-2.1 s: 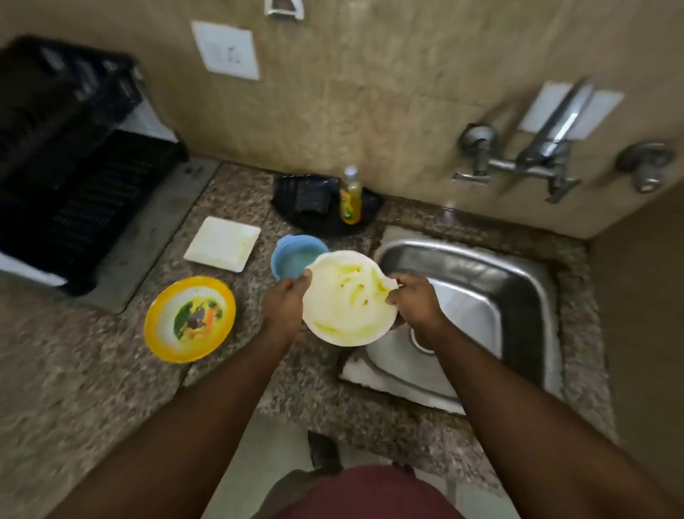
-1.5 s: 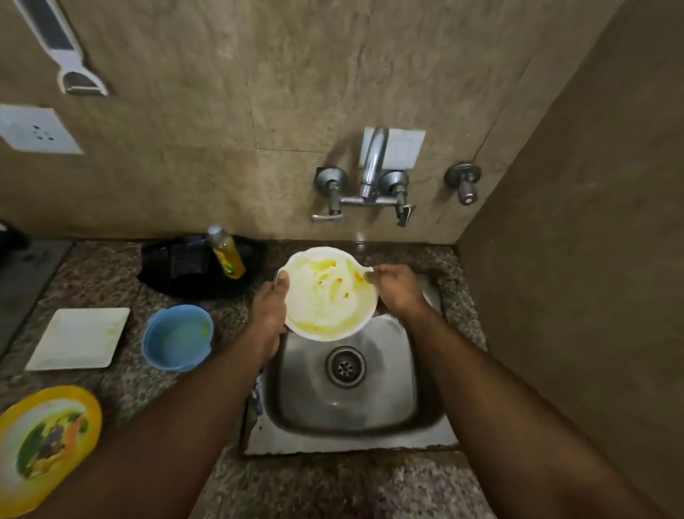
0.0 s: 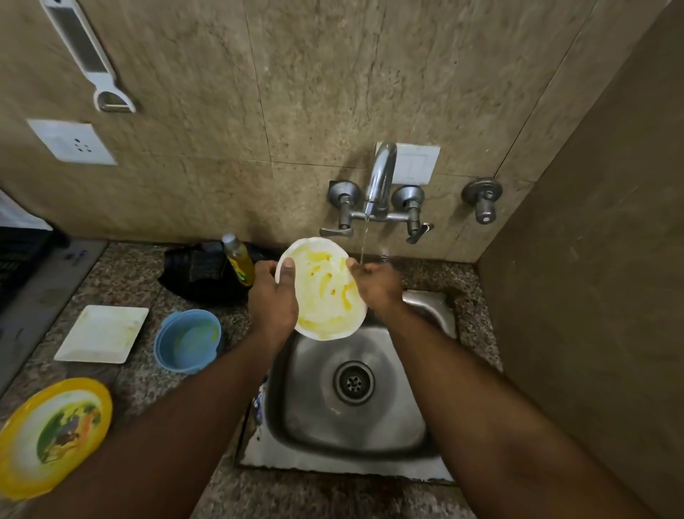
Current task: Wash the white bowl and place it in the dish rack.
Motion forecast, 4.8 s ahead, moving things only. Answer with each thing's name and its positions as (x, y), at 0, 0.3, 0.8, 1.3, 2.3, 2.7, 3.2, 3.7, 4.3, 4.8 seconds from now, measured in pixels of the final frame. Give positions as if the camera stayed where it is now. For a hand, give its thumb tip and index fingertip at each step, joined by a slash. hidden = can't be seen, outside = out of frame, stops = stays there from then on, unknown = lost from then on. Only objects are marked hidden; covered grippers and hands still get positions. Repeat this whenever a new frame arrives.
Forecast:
white scalloped bowl: (324, 289) (323, 289) (327, 292) (333, 289) (329, 285) (326, 279) (318, 280) (328, 286) (342, 305) (347, 299)
left hand: (284, 259)/(282, 270) (286, 258)/(280, 268) (289, 266)/(284, 275) (289, 264)/(284, 273) (288, 260)/(282, 269) (291, 256)/(284, 266) (277, 264)/(269, 271) (295, 285)/(286, 276) (367, 316)/(368, 283) (389, 322)/(379, 281)
right hand: (351, 262)/(357, 285) (346, 275)/(350, 282) (350, 274)/(357, 281) (408, 231)/(420, 242) (388, 238)/(389, 248) (355, 273)/(361, 277) (338, 295)/(345, 276) (357, 270)/(366, 275) (382, 302)/(377, 298) (388, 294)/(394, 299)

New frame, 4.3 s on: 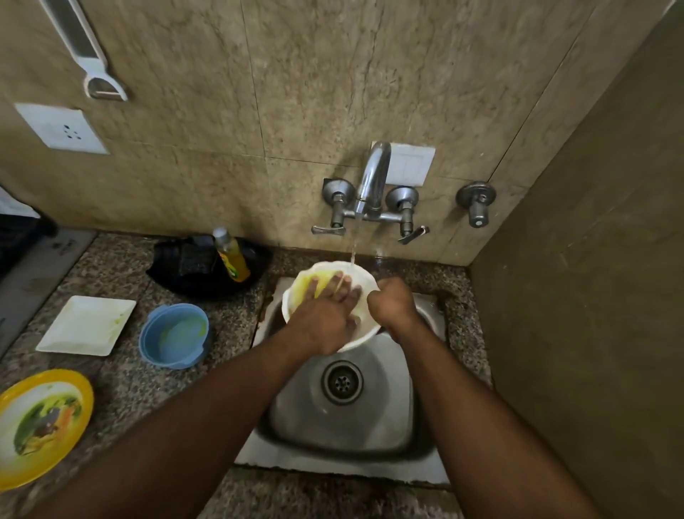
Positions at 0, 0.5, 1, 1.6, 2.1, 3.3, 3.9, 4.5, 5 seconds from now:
white scalloped bowl: (331, 304) (337, 298) (347, 303) (362, 304) (368, 306) (343, 299) (344, 301) (361, 290) (352, 302)
left hand: (356, 315)/(358, 283) (378, 322)/(370, 281) (366, 318)/(328, 284) (340, 256)/(330, 273) (357, 270)/(347, 269) (362, 313)/(353, 274) (359, 316)/(334, 286) (329, 314)/(330, 307) (324, 277)/(330, 295)
right hand: (372, 302)/(367, 298) (378, 295)/(384, 299) (387, 307)/(390, 302) (396, 317)/(399, 311) (388, 302)/(400, 303) (376, 283)/(381, 292) (381, 296)/(388, 299) (397, 285)/(403, 292) (384, 289)/(394, 292)

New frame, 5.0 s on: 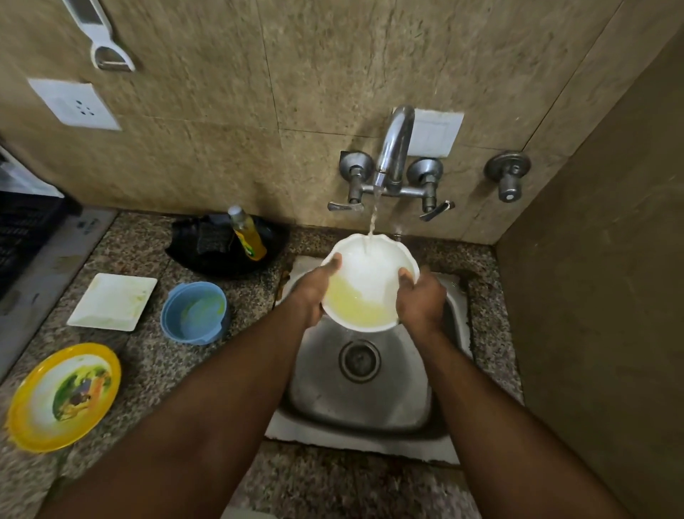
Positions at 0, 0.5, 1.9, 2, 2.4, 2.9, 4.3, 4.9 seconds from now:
white scalloped bowl: (370, 282) (349, 275) (362, 291) (370, 298) (369, 292) (375, 287) (374, 282) (373, 294)
left hand: (341, 256)/(348, 275) (317, 251)/(324, 256) (336, 269)/(331, 283) (341, 286)/(331, 285) (381, 304)/(361, 272) (382, 320)/(368, 304) (359, 291)/(347, 279) (348, 264)/(343, 270)
right hand: (404, 269)/(414, 273) (332, 304)/(329, 295) (393, 287)/(399, 280) (402, 293)/(401, 275) (403, 288)/(403, 261) (407, 286)/(411, 258) (383, 290)/(418, 256) (393, 264)/(379, 247)

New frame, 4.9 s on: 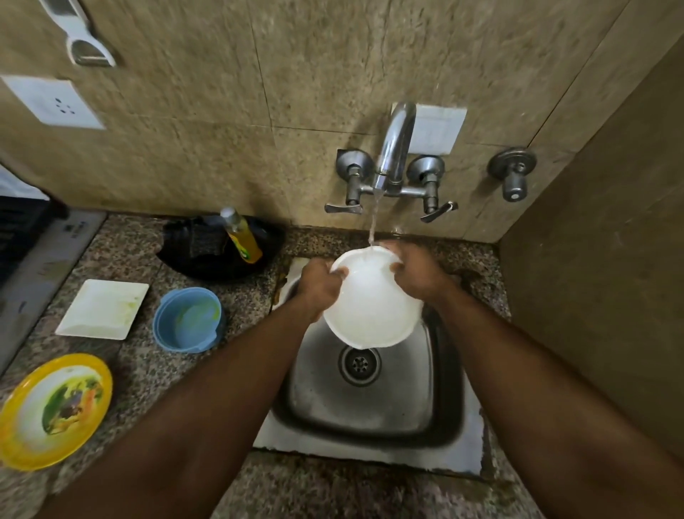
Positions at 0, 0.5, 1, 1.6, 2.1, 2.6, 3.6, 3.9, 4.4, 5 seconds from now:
white scalloped bowl: (373, 297) (357, 273) (360, 284) (352, 295) (343, 298) (372, 314) (395, 258) (381, 266) (362, 261) (352, 290)
left hand: (347, 267)/(341, 273) (331, 249)/(331, 261) (331, 260)/(341, 277) (328, 287)/(330, 290) (332, 314)/(322, 310) (341, 318)/(334, 301) (381, 294)/(376, 273) (371, 291)/(352, 277) (329, 270)/(326, 266) (319, 287)/(315, 287)
right hand: (394, 267)/(379, 249) (360, 290)/(388, 255) (339, 283)/(368, 266) (337, 313)/(364, 300) (359, 298)/(348, 266) (404, 301)/(398, 290) (436, 250)/(442, 229) (410, 266)/(417, 258) (358, 293)/(364, 291) (381, 289)/(373, 282)

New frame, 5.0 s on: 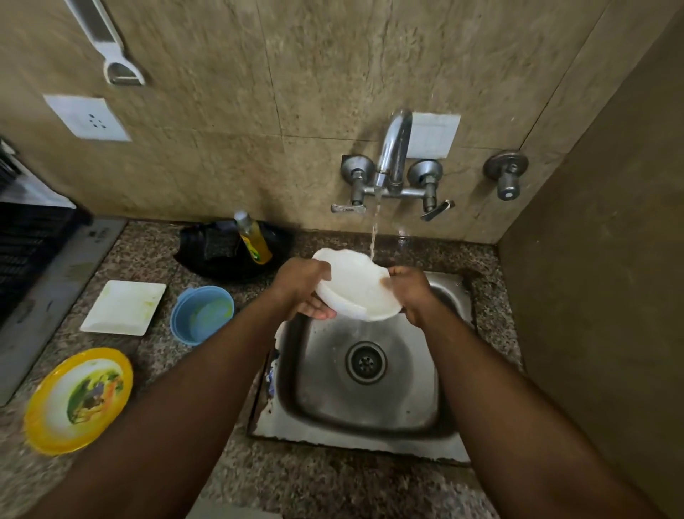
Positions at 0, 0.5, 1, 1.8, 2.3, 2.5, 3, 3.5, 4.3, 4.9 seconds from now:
white scalloped bowl: (357, 285) (385, 273) (370, 286) (358, 296) (358, 281) (362, 279) (344, 295) (355, 281) (354, 295) (357, 280)
left hand: (326, 281)/(322, 282) (349, 278)/(356, 281) (360, 245)/(381, 265) (346, 255)/(364, 259) (343, 254)/(358, 260) (347, 264)/(360, 262) (341, 228)/(356, 250) (345, 226)/(368, 247) (346, 241)/(360, 253) (339, 242)/(355, 254)
right hand: (384, 284)/(377, 277) (413, 270)/(417, 249) (373, 324)/(385, 268) (359, 266)/(353, 247) (367, 238)/(375, 238) (367, 239)/(382, 239) (345, 261)/(347, 235) (358, 245)/(355, 225) (352, 252)/(354, 232) (359, 238)/(359, 219)

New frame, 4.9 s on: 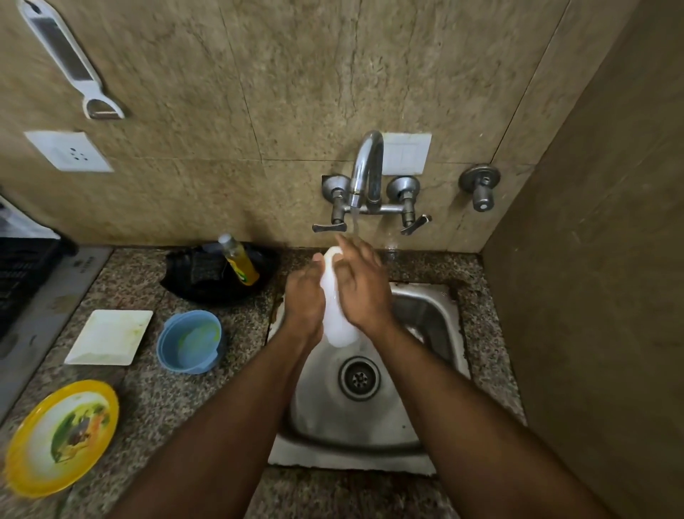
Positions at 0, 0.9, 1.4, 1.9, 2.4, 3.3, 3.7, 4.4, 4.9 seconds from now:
white scalloped bowl: (340, 297) (349, 311) (354, 292) (347, 297) (367, 295) (368, 302) (357, 309) (337, 301) (359, 283)
left hand: (321, 261)/(336, 272) (347, 270)/(355, 281) (330, 273)/(344, 271) (308, 268)/(316, 266) (351, 250)/(364, 261) (359, 257)/(359, 273) (342, 262)/(346, 277) (292, 268)/(303, 282) (315, 258)/(335, 272)
right hand: (340, 256)/(339, 237) (361, 257)/(348, 263) (369, 238)/(365, 259) (369, 269)/(366, 274) (373, 267)/(378, 275) (381, 239)/(383, 261) (363, 243)/(365, 258) (359, 274)/(357, 273) (370, 322)/(364, 308)

